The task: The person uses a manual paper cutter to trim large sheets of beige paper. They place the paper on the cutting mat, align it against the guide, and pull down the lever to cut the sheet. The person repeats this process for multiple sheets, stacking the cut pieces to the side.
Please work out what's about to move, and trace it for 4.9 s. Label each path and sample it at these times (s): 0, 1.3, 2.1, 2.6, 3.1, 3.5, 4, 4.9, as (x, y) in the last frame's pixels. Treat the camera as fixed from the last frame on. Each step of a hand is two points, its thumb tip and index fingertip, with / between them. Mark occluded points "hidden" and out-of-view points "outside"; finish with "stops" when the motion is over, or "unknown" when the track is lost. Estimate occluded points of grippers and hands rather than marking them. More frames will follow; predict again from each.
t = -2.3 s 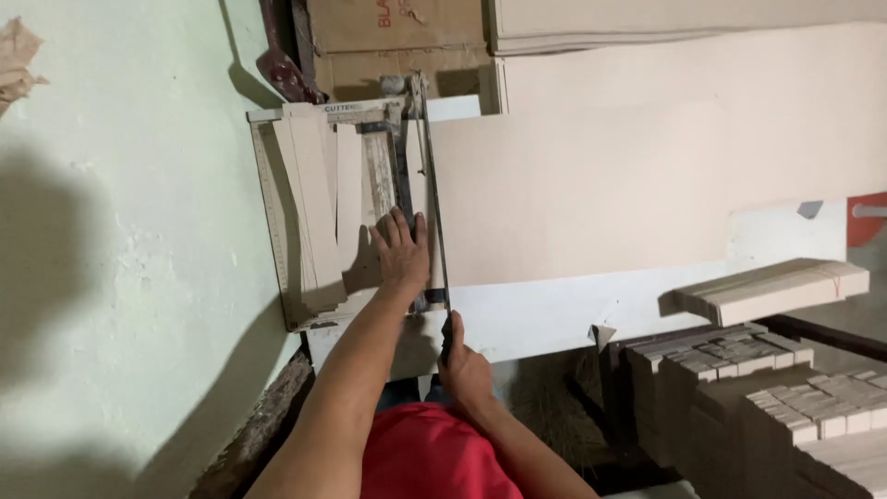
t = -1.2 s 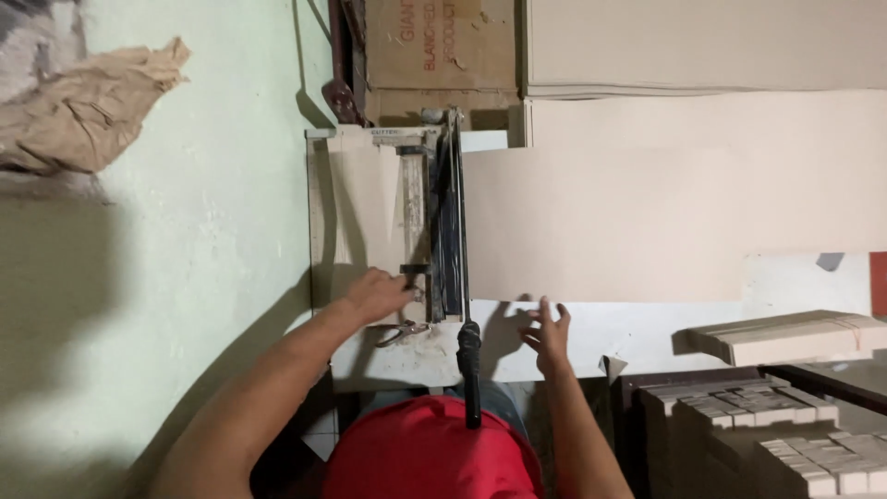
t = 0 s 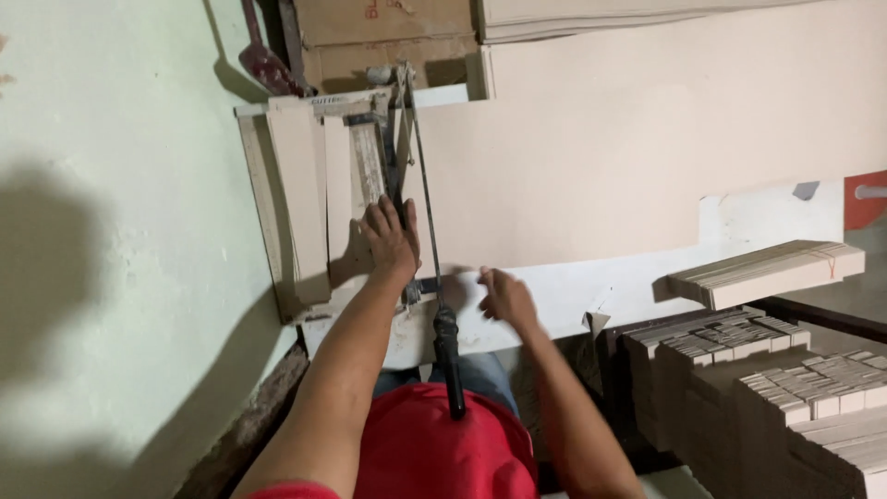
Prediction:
cut beige paper strip: hidden hidden hidden (409, 169) (409, 169) (410, 207) (380, 218) (295, 179)
left hand: (428, 264)/(408, 202) (329, 273)/(338, 277) (430, 267)/(407, 203) (419, 264)/(410, 202) (417, 264)/(412, 203) (436, 285)/(425, 288) (400, 315)/(396, 320) (345, 245)/(306, 192)
right hand: (482, 267)/(477, 283) (542, 256)/(537, 270) (487, 267)/(485, 283) (443, 336)/(455, 295) (434, 347)/(452, 302) (484, 338)/(487, 312) (523, 312)/(530, 309) (515, 302)/(522, 299)

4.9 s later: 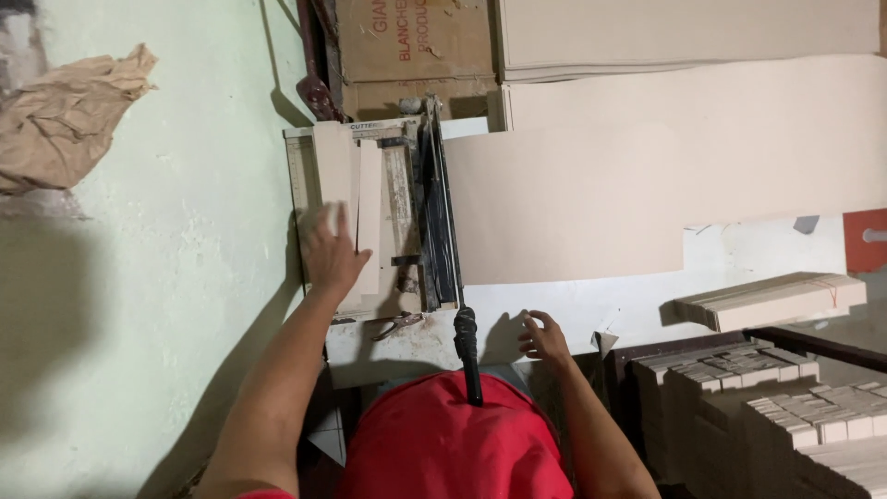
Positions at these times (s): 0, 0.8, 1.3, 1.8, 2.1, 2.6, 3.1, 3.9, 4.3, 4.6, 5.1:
large beige paper sheet: (565, 204) (606, 222) (618, 326) (629, 236) (590, 230) (582, 227) (564, 223) (547, 201) (549, 198) (551, 194) (557, 197)
left hand: (372, 247)/(341, 199) (372, 264)/(351, 226) (491, 313)/(475, 230) (525, 262)/(522, 263) (511, 246)/(501, 235) (456, 241)/(456, 229) (379, 270)/(377, 260) (430, 254)/(425, 229) (437, 257)/(429, 206) stops
right hand: (523, 313)/(530, 313) (642, 292)/(652, 283) (772, 397)/(768, 382) (764, 218)/(804, 186) (615, 295)/(640, 298) (572, 287)/(580, 293) (530, 291)/(532, 299) (509, 268)/(508, 277) (509, 267)/(508, 277) (479, 283)/(479, 280) (456, 339)/(466, 304)

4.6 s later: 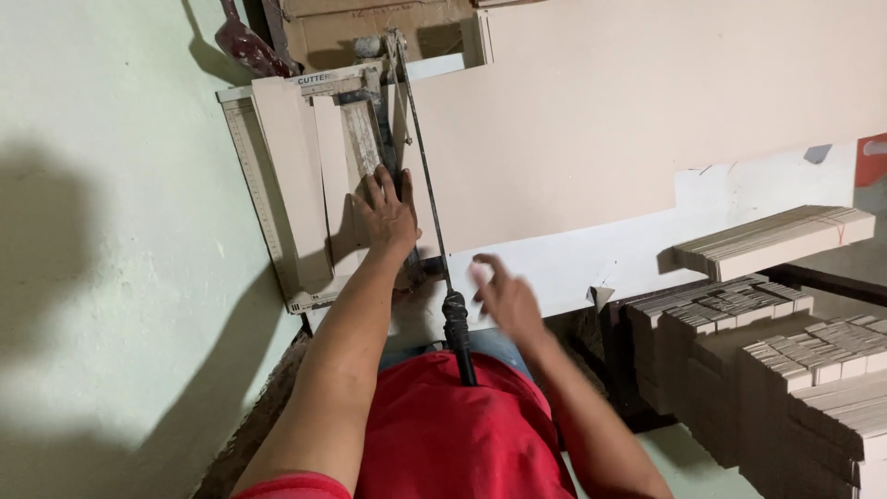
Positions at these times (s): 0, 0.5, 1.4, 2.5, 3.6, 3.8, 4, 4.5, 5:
large beige paper sheet: (543, 146) (550, 149) (550, 149) (549, 172) (535, 150) (535, 150) (535, 150) (543, 151) (530, 156)
cut beige paper strip: hidden (406, 152) (349, 182) hidden hidden hidden hidden hidden hidden
cut beige paper strip: hidden hidden hidden hidden (403, 151) (403, 151) (412, 181) (301, 163) (291, 148)
left hand: (419, 230)/(405, 174) (415, 230)/(402, 175) (397, 275)/(393, 278) (345, 237)/(317, 191) (413, 241)/(403, 185) (413, 230)/(426, 198) (430, 250)/(433, 246) (335, 267)/(337, 250) (315, 201)/(274, 156)
right hand: (469, 269)/(469, 261) (449, 318)/(456, 281) (494, 275)/(494, 269) (528, 249)/(528, 253) (451, 317)/(454, 277) (427, 342)/(465, 286) (464, 306)/(465, 282) (537, 226)/(534, 231) (499, 245)/(499, 249)

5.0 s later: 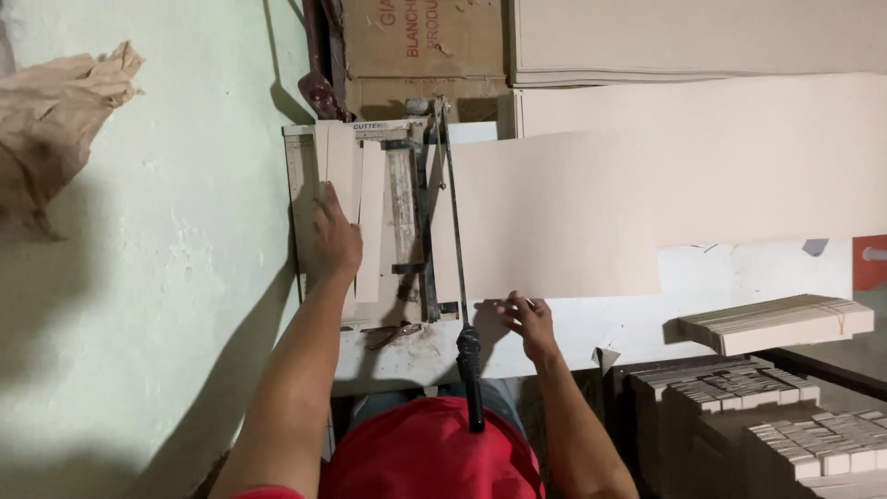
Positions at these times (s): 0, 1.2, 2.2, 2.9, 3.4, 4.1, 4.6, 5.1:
cut beige paper strip: hidden (438, 200) (415, 244) (339, 201) (338, 198) hidden hidden hidden
left hand: (352, 227)/(326, 184) (434, 277)/(435, 220) (440, 322)/(429, 331) (352, 281)/(350, 283) (352, 269)/(329, 221) (440, 290)/(436, 236) (435, 288)/(428, 241) (435, 282)/(447, 241)
right hand: (513, 290)/(511, 296) (454, 350)/(466, 316) (451, 300)/(453, 280) (472, 323)/(472, 312) (547, 282)/(547, 284) (508, 296)/(502, 303) (436, 373)/(469, 323) (435, 374)/(474, 325)

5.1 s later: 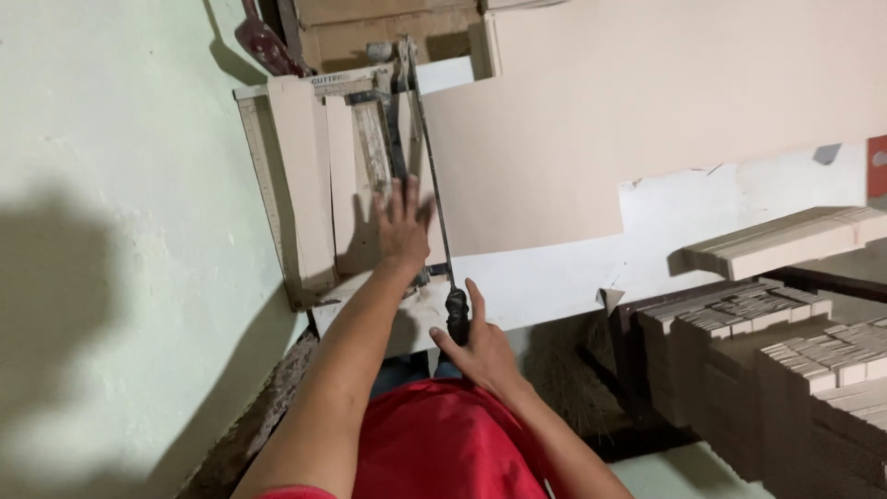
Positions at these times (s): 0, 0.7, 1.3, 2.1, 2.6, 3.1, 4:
large beige paper sheet: (523, 164) (523, 164) (513, 169) (507, 165) (513, 169) (513, 169) (499, 169)
cut beige paper strip: (414, 152) (305, 159) (300, 146) hidden hidden hidden hidden
cut beige paper strip: hidden hidden hidden hidden (415, 157) (392, 190) hidden
left hand: (424, 242)/(431, 198) (336, 248)/(339, 241) (338, 213)/(299, 169) (422, 238)/(411, 184) (424, 240)/(412, 180) (427, 268)/(421, 269) (409, 223)/(404, 175)
right hand: (430, 337)/(468, 282) (515, 250)/(529, 255) (496, 247)/(492, 261) (437, 322)/(456, 280) (448, 313)/(457, 278) (492, 281)/(484, 275) (490, 248)/(483, 261)

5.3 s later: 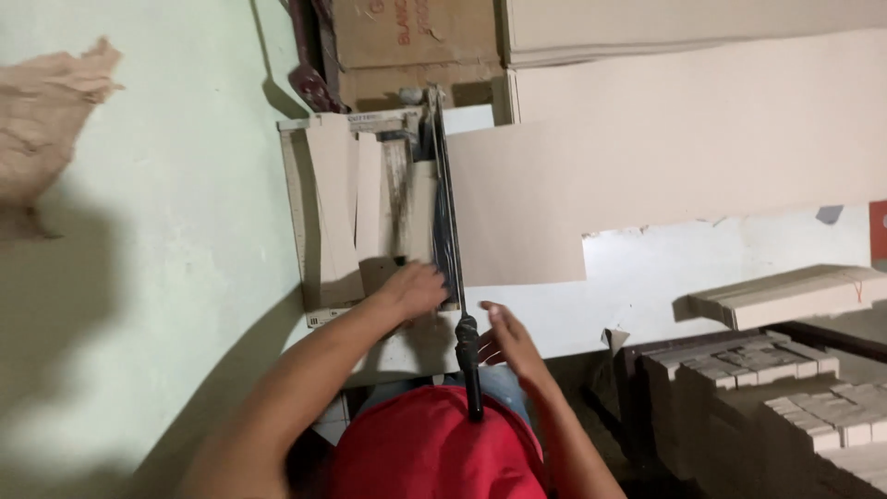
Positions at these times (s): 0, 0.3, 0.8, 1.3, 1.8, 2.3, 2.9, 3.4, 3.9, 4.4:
large beige paper sheet: (516, 205) (516, 205) (519, 203) (498, 213) (498, 216) (497, 214) (495, 203) (506, 200) stops
cut beige paper strip: (421, 215) (326, 185) (336, 176) hidden hidden hidden hidden hidden hidden hidden
cut beige paper strip: hidden hidden hidden hidden hidden hidden hidden (435, 184) (435, 184) (376, 204)
left hand: (440, 279)/(425, 291) (364, 266)/(367, 259) (351, 242)/(325, 192) (402, 246)/(380, 208) (398, 238)/(381, 206) (399, 210)/(379, 179) (443, 269)/(433, 215) (438, 270)/(433, 216) (442, 271)/(437, 216) (407, 292)/(402, 301)
right hand: (492, 308)/(482, 305) (506, 291)/(509, 295) (535, 268)/(538, 277) (510, 287)/(514, 296) (511, 288)/(515, 298) (509, 284)/(510, 294) (501, 275)/(495, 290) (455, 343)/(469, 306) (453, 348)/(472, 305) (507, 297)/(507, 302)

